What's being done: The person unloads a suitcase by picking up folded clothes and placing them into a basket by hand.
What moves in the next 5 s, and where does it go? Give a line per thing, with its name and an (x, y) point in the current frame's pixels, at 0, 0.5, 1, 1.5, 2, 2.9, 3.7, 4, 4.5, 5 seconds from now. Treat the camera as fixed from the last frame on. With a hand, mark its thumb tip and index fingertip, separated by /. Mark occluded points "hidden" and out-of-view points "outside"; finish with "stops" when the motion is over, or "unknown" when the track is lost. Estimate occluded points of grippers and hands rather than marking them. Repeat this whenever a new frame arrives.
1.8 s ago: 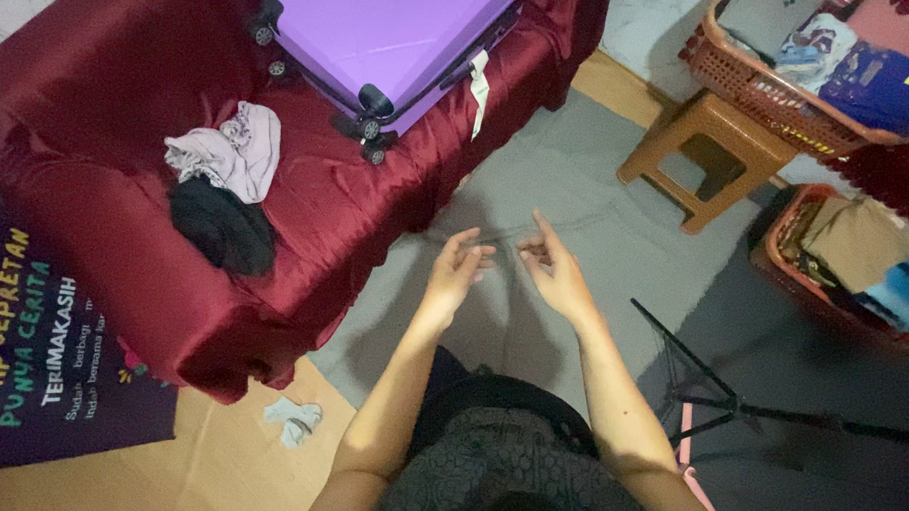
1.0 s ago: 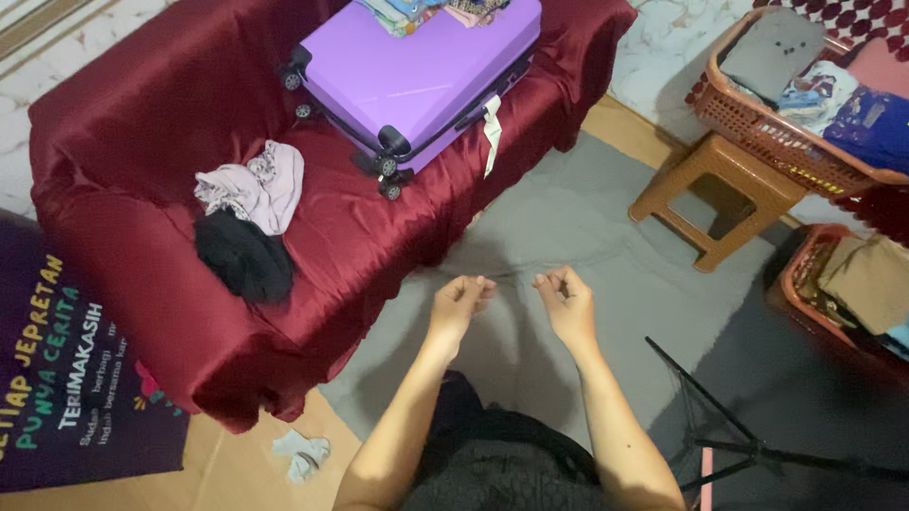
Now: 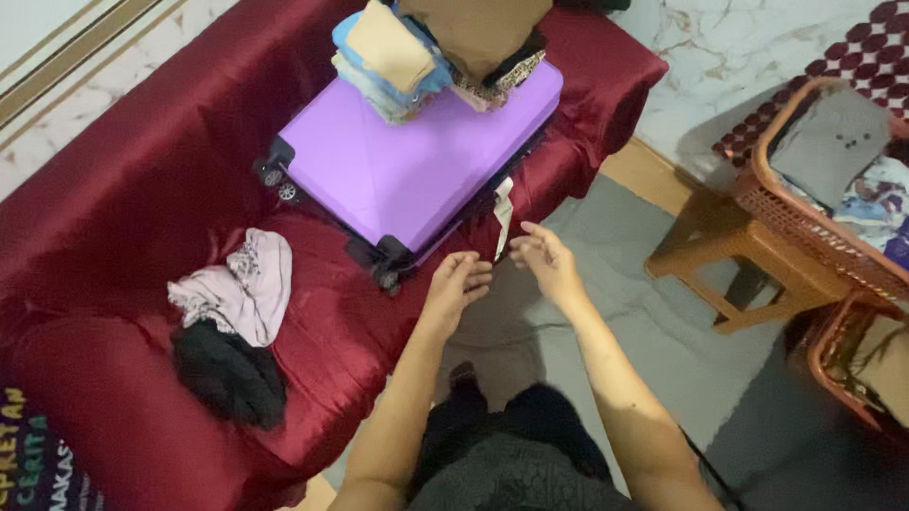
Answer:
brown button-up shirt: (476, 26) (476, 26) (439, 20) (446, 16) (471, 70) (809, 143) (818, 139) (831, 136) (857, 132) (857, 132)
left hand: (469, 257)/(477, 257) (487, 101)/(495, 100) (486, 87)/(492, 90) (499, 75)/(515, 73) (553, 51)/(575, 55) (769, 109)/(782, 130) (740, 162)/(734, 136) (734, 170)/(724, 142) (502, 141)/(488, 143) (474, 107)/(470, 110)
right hand: (524, 245)/(520, 223) (555, 51)/(543, 63) (489, 5)/(508, 9) outside (550, 54)/(535, 61) (839, 192)/(835, 195) (750, 155)/(808, 122) (761, 158)/(812, 135) (544, 96)/(533, 80) (505, 99)/(477, 76)

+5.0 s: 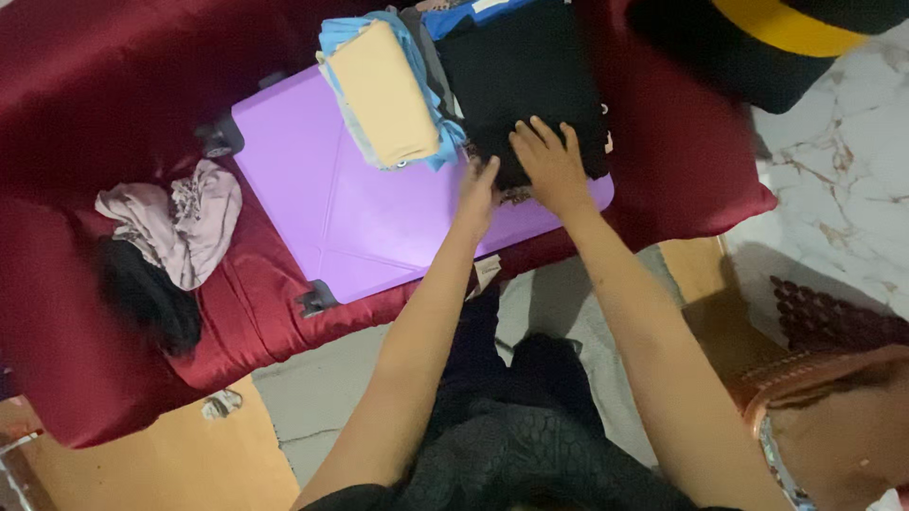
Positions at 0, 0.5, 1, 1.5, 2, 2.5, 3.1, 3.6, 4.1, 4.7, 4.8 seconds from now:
folded black garment: (523, 88) (529, 86) (633, 206) (774, 461) (780, 463) (820, 487) (820, 487) (820, 487) (820, 487) hidden hidden
blue T-shirt with ship print: (469, 14) (469, 14) (469, 14) (469, 14) (469, 14) (469, 14) (516, 149) (517, 162) (674, 369) (783, 455) (766, 439)
left hand: (496, 159)/(495, 151) (484, 160)/(489, 161) (581, 185)/(603, 189) (701, 358)/(700, 359) (701, 410)/(700, 387) (706, 410)/(715, 393) (489, 226)/(492, 225) (488, 185)/(514, 181) (615, 323)/(641, 341) (724, 396)/(712, 400) (699, 384)/(687, 388)
right hand: (534, 174)/(515, 133) (536, 172)/(520, 135) (604, 308)/(601, 263) (698, 506)/(727, 481) (689, 457)/(718, 437) (766, 439)/(833, 446) (529, 217)/(524, 197) (538, 224)/(533, 200) (648, 415)/(696, 417) (735, 481)/(738, 478) (720, 467)/(728, 470)

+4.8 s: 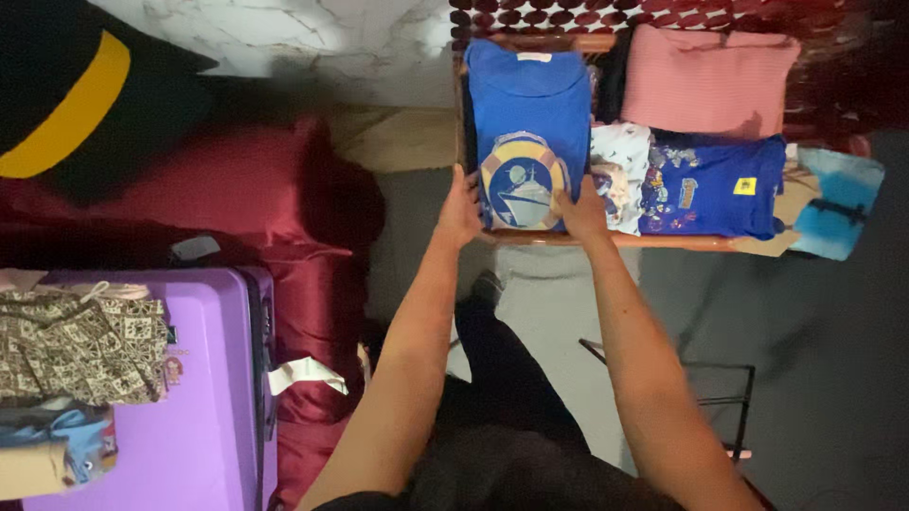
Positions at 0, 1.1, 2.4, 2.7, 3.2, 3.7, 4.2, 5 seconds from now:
blue T-shirt with ship print: (528, 135) (488, 137) stops
brown and cream patterned garment: (82, 348) (82, 348) outside outside (239, 349) (527, 259) (644, 147) (706, 75)
left hand: (457, 168)/(483, 173) (286, 242)/(281, 235) (169, 289)/(198, 263) (148, 288)/(180, 252) (310, 247)/(356, 233) (464, 213)/(496, 211) (537, 145)/(562, 148) (594, 110)/(583, 87)
right hand: (558, 188)/(575, 179) (308, 233)/(307, 222) (159, 238)/(128, 238) (180, 310)/(142, 308) (301, 321)/(315, 296) (468, 230)/(473, 205) (662, 162)/(652, 160) (713, 109)/(720, 103)

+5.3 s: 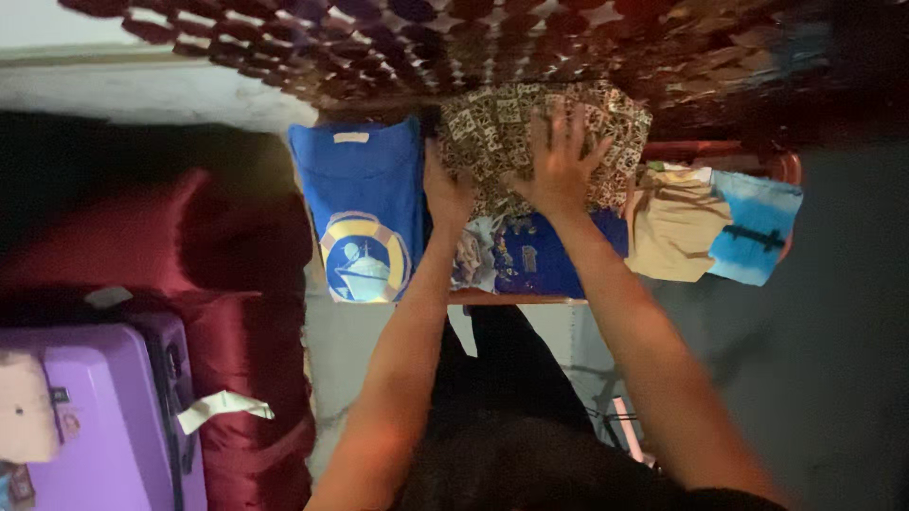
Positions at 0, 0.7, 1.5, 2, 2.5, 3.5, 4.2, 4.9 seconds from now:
brown and cream patterned garment: (544, 145) (264, 367) (264, 367) (264, 367) (264, 367) (264, 367) hidden hidden
light pink button-up shirt: (26, 407) (26, 407) (26, 407) outside (32, 408) (292, 305) (532, 91) (548, 120)
left hand: (461, 168)/(431, 136) (237, 276)/(210, 267) (102, 430)/(113, 412) (116, 401)/(152, 375) (150, 414)/(161, 398) (269, 309)/(275, 283) (456, 121)/(438, 93) (414, 181)/(399, 158)
right hand: (518, 169)/(548, 105) (249, 276)/(222, 238) (77, 322)/(86, 297) (90, 352)/(108, 335) (76, 331)/(99, 324) (410, 280)/(408, 253) (551, 167)/(562, 135) (456, 113)/(464, 75)

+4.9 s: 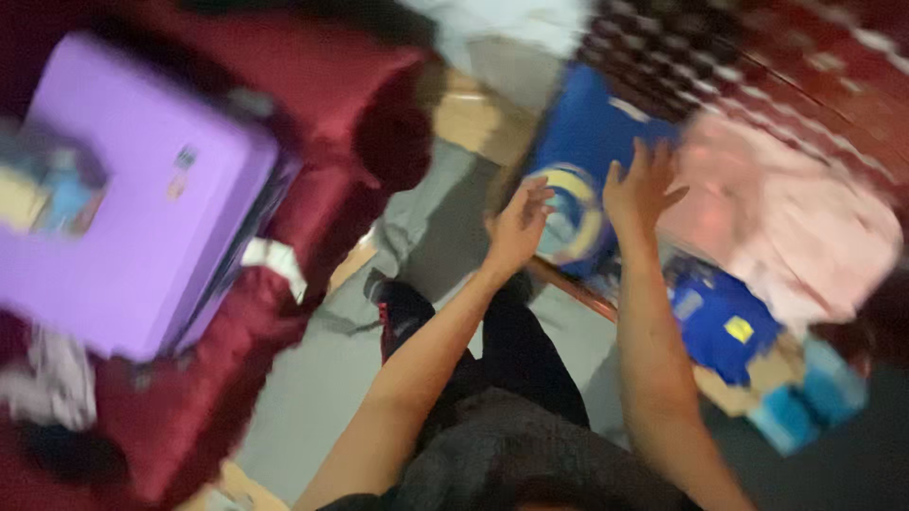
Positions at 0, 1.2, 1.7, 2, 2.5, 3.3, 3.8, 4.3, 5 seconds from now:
cream and light blue folded clothes: (31, 196) (31, 196) (63, 201) (62, 196) (102, 213) (512, 320) (585, 233) (573, 242) (503, 275)
left hand: (541, 208)/(541, 179) (97, 334)/(99, 324) (95, 273)/(100, 264) (49, 241)/(68, 217) (91, 237)/(125, 210) (495, 317)/(515, 285) (561, 231)/(561, 218) (522, 263)/(521, 242) (347, 230)/(352, 215)
right hand: (606, 167)/(636, 140) (76, 289)/(38, 280) (60, 239)/(21, 240) (32, 237)/outside (116, 297)/(70, 252) (530, 345)/(543, 314) (602, 263)/(627, 246) (532, 234)/(574, 199) (380, 217)/(387, 187)

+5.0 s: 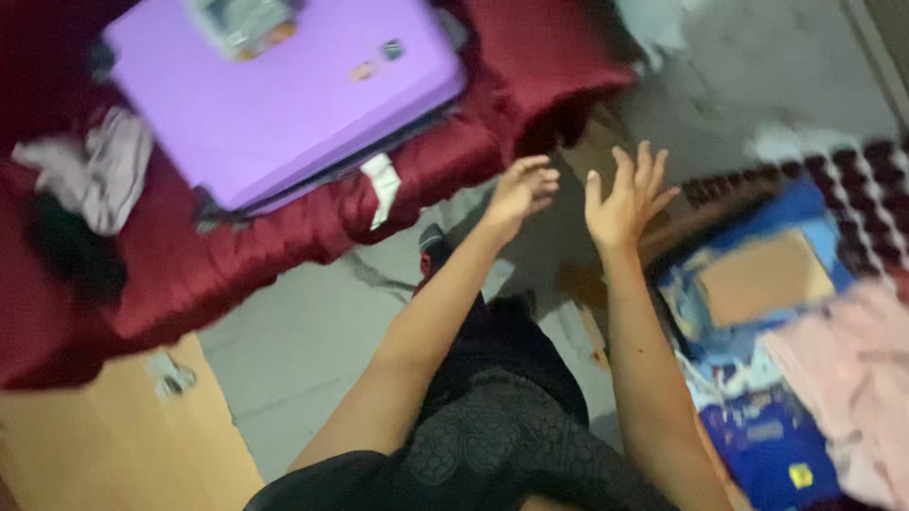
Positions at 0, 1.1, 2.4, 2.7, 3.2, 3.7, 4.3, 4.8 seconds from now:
gray striped garment with cartoon eyes: (241, 20) outside (736, 408) (727, 398) (783, 440) (783, 440) hidden hidden
left hand: (542, 173)/(548, 162) (285, 114)/(303, 109) (671, 305)/(678, 336) (652, 333)/(659, 316) (666, 362)/(671, 345) (550, 190)/(561, 184) (303, 147)/(313, 142) (300, 172)/(311, 169)
right hand: (593, 177)/(618, 152) (275, 39)/(249, 8) (715, 421)/(716, 411) (690, 401)/(720, 420) (672, 370)/(733, 364) (602, 229)/(608, 217) (331, 99)/(331, 92) (321, 66)/(306, 43)

